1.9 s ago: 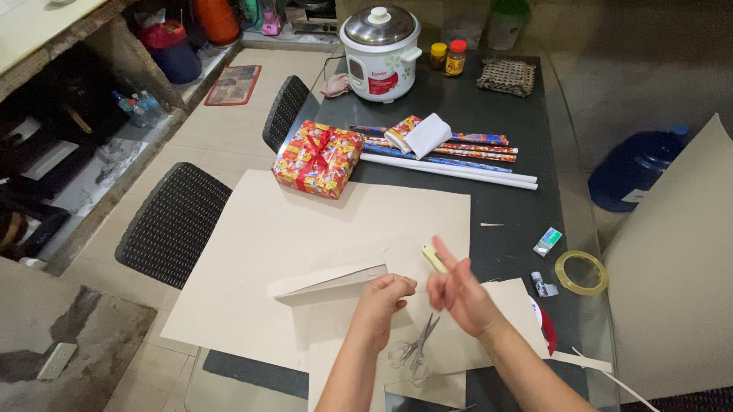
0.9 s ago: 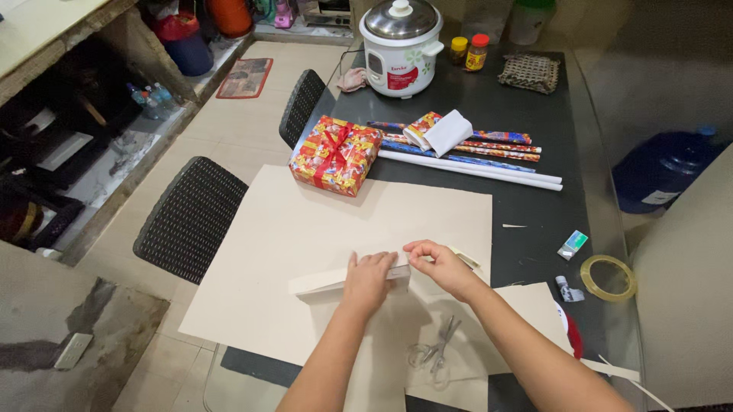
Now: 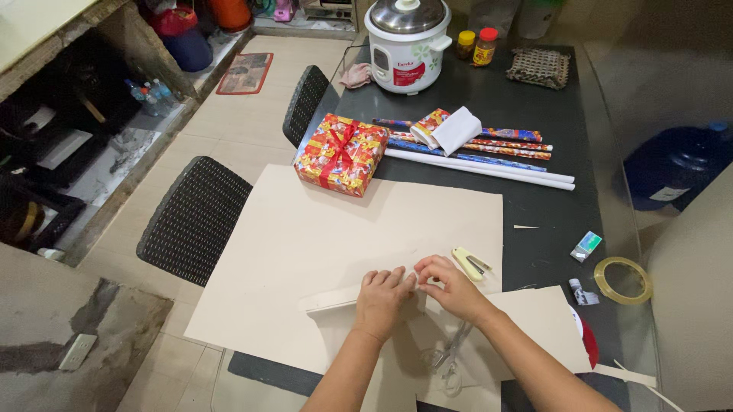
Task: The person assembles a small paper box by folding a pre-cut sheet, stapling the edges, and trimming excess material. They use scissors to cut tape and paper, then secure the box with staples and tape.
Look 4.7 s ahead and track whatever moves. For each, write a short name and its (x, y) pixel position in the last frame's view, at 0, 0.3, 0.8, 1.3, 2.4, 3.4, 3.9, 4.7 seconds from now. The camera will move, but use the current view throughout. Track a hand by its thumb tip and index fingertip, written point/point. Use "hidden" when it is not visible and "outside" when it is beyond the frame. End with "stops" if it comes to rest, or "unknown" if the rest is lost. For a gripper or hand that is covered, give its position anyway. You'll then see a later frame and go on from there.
beige folded paper box: (353, 304) (355, 303) (354, 306) (356, 310) (367, 281) (377, 285) stops
clear-handled scissors: (450, 353) (450, 353) (450, 353) (450, 353) (450, 353) (537, 319) (584, 300) (552, 280)
left hand: (409, 294)/(412, 275) (406, 288)/(410, 270) (408, 303)/(412, 286) (406, 309)/(409, 287) (411, 274)/(417, 255) (520, 267)/(516, 257) (514, 264)/(510, 266) (519, 258)/(516, 261)
right hand: (421, 289)/(426, 287) (419, 288)/(424, 283) (420, 300)/(418, 279) (420, 284)/(418, 282) (472, 288)/(469, 279) (460, 384)/(451, 379) (580, 302)/(572, 293) (543, 284)/(536, 277)

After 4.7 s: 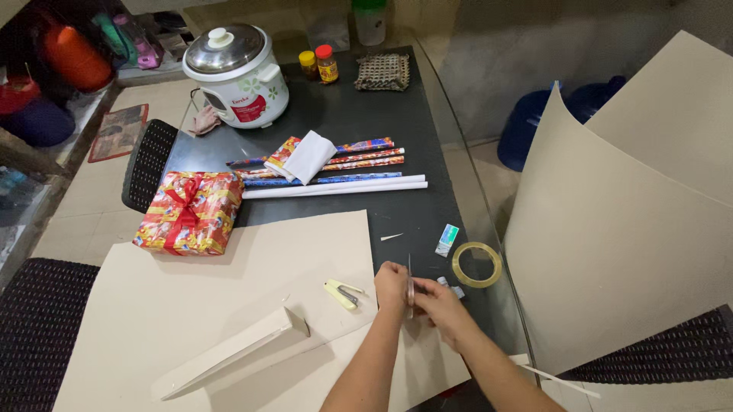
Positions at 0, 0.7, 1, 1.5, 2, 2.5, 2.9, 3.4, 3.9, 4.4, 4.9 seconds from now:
clear-handled scissors: (410, 292) (477, 267) (471, 283) (452, 272) (437, 261) (399, 259) (406, 272) (412, 347) stops
yellowish tape roll: (476, 264) (476, 264) (464, 270) (462, 264) stops
piece of clear tape: hidden hidden hidden hidden hidden hidden (377, 286) (365, 330) (332, 328) (303, 321) (290, 308)
left hand: (401, 267)/(400, 270) (394, 274)/(393, 271) (379, 270)/(382, 270) (377, 278)/(379, 276) (377, 283)/(375, 281) (372, 283)/(374, 280) (366, 287)/(363, 286) (358, 326)/(360, 335) (329, 334)/(335, 341) (305, 340)/(306, 334) (303, 336)/(276, 303)
right hand: (410, 295)/(408, 287) (480, 277)/(479, 265) (480, 296)/(482, 277) (469, 287)/(472, 266) (457, 276)/(445, 250) (409, 271)/(402, 267) (427, 280)/(416, 257) (427, 366)/(429, 348) (336, 335)/(336, 320) (298, 306)/(305, 309) (296, 317)/(299, 316)

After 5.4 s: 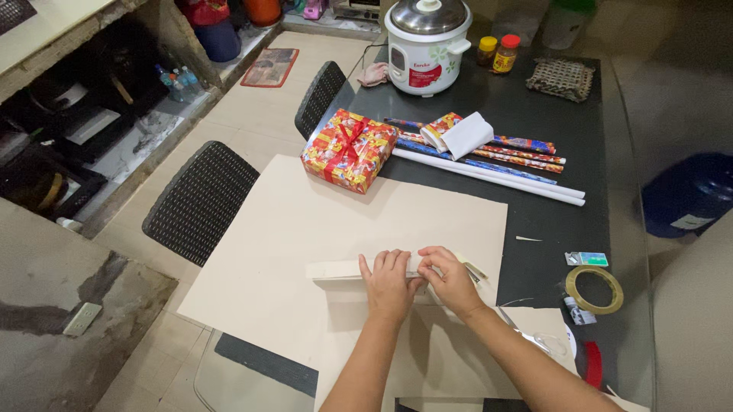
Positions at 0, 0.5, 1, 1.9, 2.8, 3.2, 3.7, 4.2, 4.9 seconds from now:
beige folded paper box: (366, 278) (367, 280) (369, 258) (401, 287) (399, 261) (406, 270) (405, 270) (415, 269) (400, 274)
left hand: (420, 282)/(406, 254) (419, 286)/(407, 258) (380, 242)/(353, 224) (391, 290)/(367, 233) (382, 255)/(372, 233) (393, 257)/(384, 230) (388, 265)/(382, 227) (419, 272)/(398, 239) (392, 268)/(377, 243)
right hand: (422, 271)/(423, 271) (421, 256)/(420, 246) (443, 247)/(447, 234) (372, 272)/(375, 230) (438, 272)/(440, 250) (448, 270)/(457, 250) (451, 264)/(453, 254) (426, 266)/(426, 256) (415, 262)/(413, 249)

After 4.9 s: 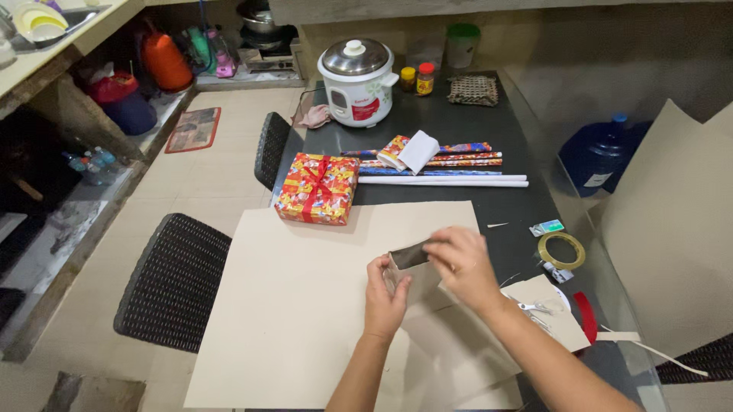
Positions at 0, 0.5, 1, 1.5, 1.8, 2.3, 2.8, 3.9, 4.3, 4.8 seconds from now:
beige folded paper box: (420, 277) (411, 278) (398, 265) (421, 256) (439, 265) (447, 288) (427, 284) (417, 329) stops
clear-handled scissors: (530, 310) (530, 310) (530, 310) (529, 303) (549, 309) (578, 313) (656, 263) (685, 307) (606, 310) (583, 300)
left hand: (406, 277)/(386, 258) (395, 273)/(376, 254) (384, 266)/(359, 248) (404, 265)/(381, 251) (399, 265)/(387, 250) (394, 288)/(391, 266) (401, 291)/(377, 272) (460, 310)/(451, 283) (465, 321)/(452, 289) (464, 319)/(454, 287)
right hand: (433, 261)/(428, 250) (417, 264)/(418, 256) (477, 260)/(479, 256) (540, 324)/(540, 307) (545, 334)/(548, 313) (552, 325)/(556, 317) (542, 283)/(540, 287) (544, 298)/(536, 272) (527, 303)/(527, 293) (520, 296)/(518, 293)

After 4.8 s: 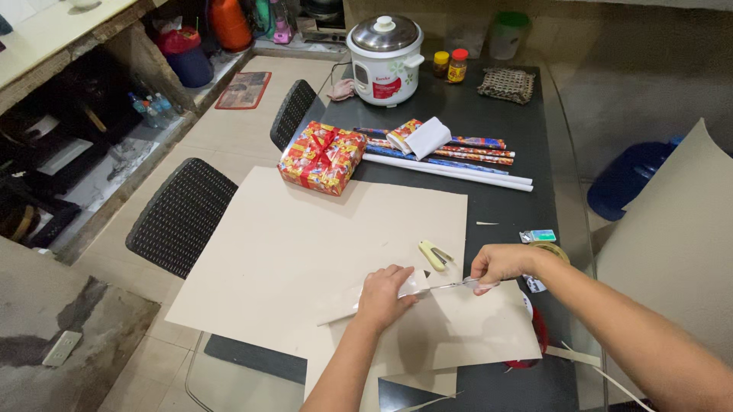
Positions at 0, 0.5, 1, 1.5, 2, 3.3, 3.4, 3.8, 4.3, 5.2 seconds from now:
beige folded paper box: (366, 300) (365, 295) (374, 282) (388, 267) (395, 269) (398, 264) (403, 265) (414, 264) (415, 265) (375, 258)
clear-handled scissors: (458, 285) (456, 278) (457, 264) (471, 230) (449, 215) (471, 200) (463, 206) (462, 209) (465, 214) (435, 291)
left hand: (413, 302)/(411, 270) (412, 298)/(411, 268) (406, 280)/(399, 250) (362, 252)/(351, 237) (370, 250)/(361, 232) (375, 263)/(361, 235) (384, 262)/(371, 233) (396, 261)/(384, 230) (395, 265)/(386, 234) (350, 261)/(339, 236)
right hand: (478, 294)/(479, 291) (477, 281)/(473, 280) (484, 280)/(472, 268) (488, 251)/(482, 232) (481, 207)/(467, 200) (502, 212)/(506, 190) (497, 213)/(502, 194) (496, 204)/(493, 195) (489, 212)/(488, 200) (438, 312)/(444, 306)

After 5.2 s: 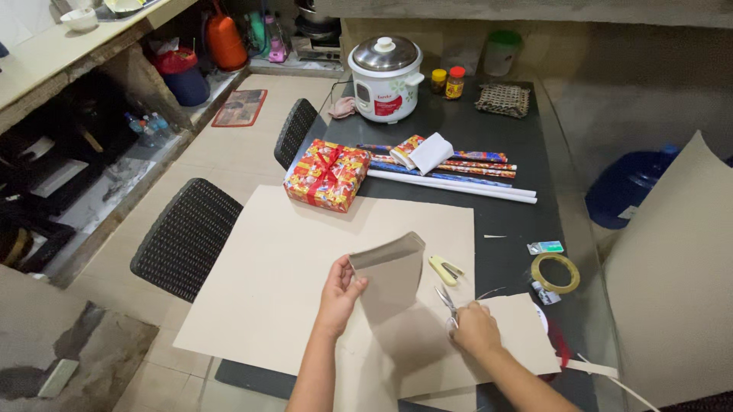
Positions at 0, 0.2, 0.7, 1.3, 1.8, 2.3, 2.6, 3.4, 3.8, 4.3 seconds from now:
clear-handled scissors: (451, 308) (437, 317) stops
left hand: (365, 281)/(352, 255) (367, 284)/(357, 257) (393, 254)/(388, 240) (393, 240)/(388, 247) (403, 239)/(408, 235) (406, 235)/(401, 237) (406, 239)/(404, 238) (405, 256)/(403, 262) (404, 259)/(411, 251) (405, 262)/(396, 269)
right hand: (454, 329)/(459, 323) (445, 263)/(444, 254) (415, 252)/(416, 240) (402, 265)/(400, 246) (401, 269)/(398, 247) (400, 272)/(401, 249) (415, 250)/(410, 249) (418, 261)/(415, 264) (416, 266)/(413, 265) (415, 260)/(413, 265)

